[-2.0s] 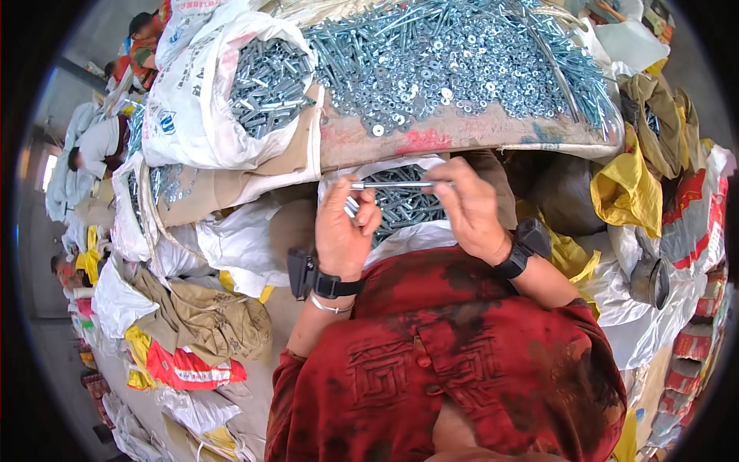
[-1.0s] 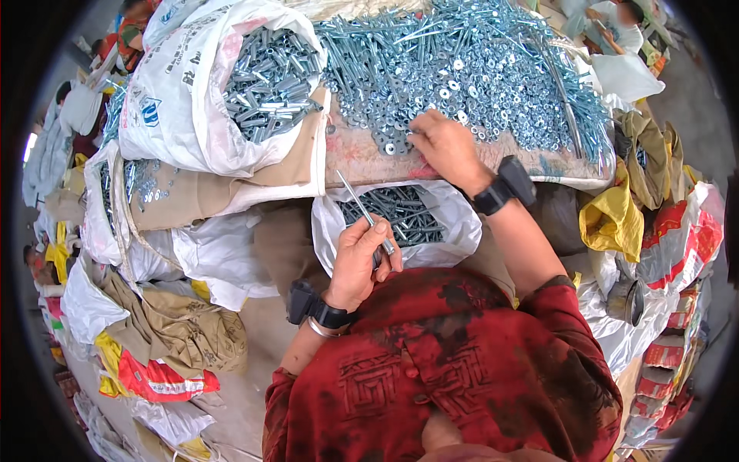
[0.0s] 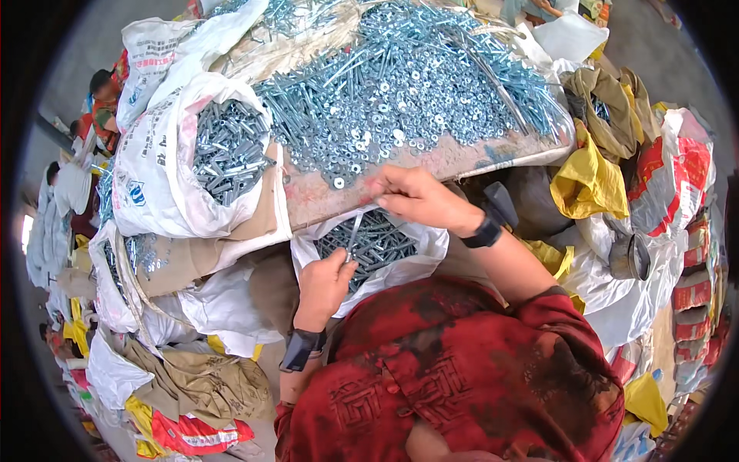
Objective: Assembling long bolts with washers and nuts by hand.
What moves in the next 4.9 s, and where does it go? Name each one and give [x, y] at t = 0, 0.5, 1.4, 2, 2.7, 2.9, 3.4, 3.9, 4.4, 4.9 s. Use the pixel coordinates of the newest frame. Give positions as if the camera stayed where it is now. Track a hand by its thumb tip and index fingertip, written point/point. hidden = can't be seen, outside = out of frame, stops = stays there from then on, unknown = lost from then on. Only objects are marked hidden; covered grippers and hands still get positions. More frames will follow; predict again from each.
long steel bolt: [353, 236] [402, 249] [366, 222] [398, 236] [329, 231] [349, 207] [411, 224] [397, 248] hidden hidden
short metal sleeve: hidden hidden hidden hidden hidden hidden hidden hidden [299, 227] [318, 221]
left hand: [354, 264]/[341, 267] [386, 267]/[375, 267] [386, 249]/[388, 256] [395, 270]/[387, 270] [341, 235]/[342, 234] [363, 246]/[353, 255] [406, 264]/[394, 265] [403, 262]/[391, 257] [297, 200]/[306, 196] [340, 190]/[353, 186]
right hand: [380, 203]/[376, 198] [426, 235]/[418, 237] [461, 140]/[464, 137] [409, 205]/[406, 206] [371, 235]/[348, 233] [384, 199]/[356, 214] [398, 214]/[400, 224] [398, 240]/[419, 243] [380, 234]/[389, 225] [374, 50]/[382, 54]

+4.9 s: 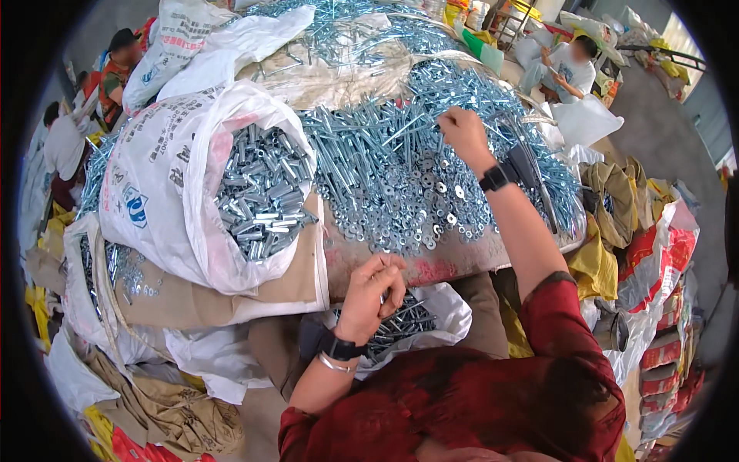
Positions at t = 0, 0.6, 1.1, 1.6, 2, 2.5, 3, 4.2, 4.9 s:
long steel bolt: [425, 126] [477, 163] [510, 299] [471, 286] [396, 283] [391, 264] [403, 269] [418, 274] [453, 296]
short metal sleeve: [364, 297] [390, 291] [434, 282] [415, 283] [404, 298] [409, 295] [414, 302] hidden hidden
left hand: [393, 269]/[404, 266] [395, 272]/[407, 271] [418, 278]/[435, 269] [394, 279]/[408, 283] [396, 274]/[407, 292] [413, 282]/[418, 283] [423, 291]/[424, 296] [430, 304]/[428, 306] [429, 316]/[419, 313]
right hand: [438, 119]/[443, 124] [490, 168]/[496, 166] [563, 283]/[547, 281] [528, 284]/[516, 280] [412, 302]/[422, 303] [475, 229]/[474, 224] [462, 243]/[466, 233] [454, 244]/[453, 240] [482, 277]/[472, 276]

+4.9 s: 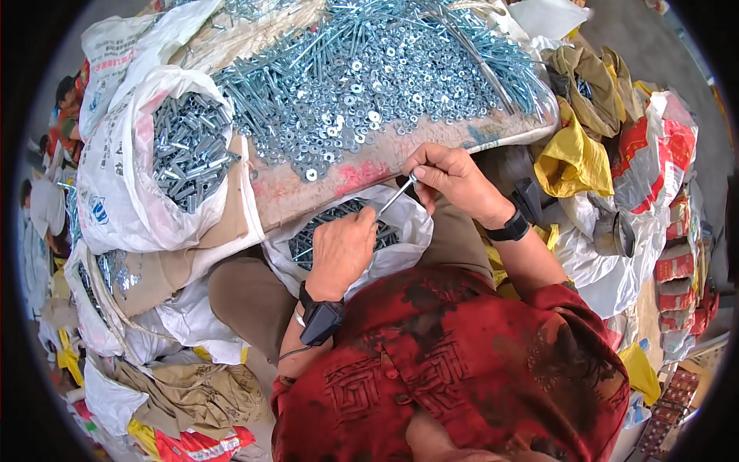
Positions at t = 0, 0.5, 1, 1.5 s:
long steel bolt: [393, 200] [363, 179] [394, 206] [370, 181]
short metal sleeve: hidden [364, 211] [379, 229] hidden
left hand: [376, 227]/[363, 226] [378, 226]/[380, 227] [387, 244]/[382, 241] [363, 219]/[358, 209]
right hand: [417, 171]/[407, 172] [434, 121]/[439, 117] [412, 181]/[414, 176] [332, 201]/[320, 199]

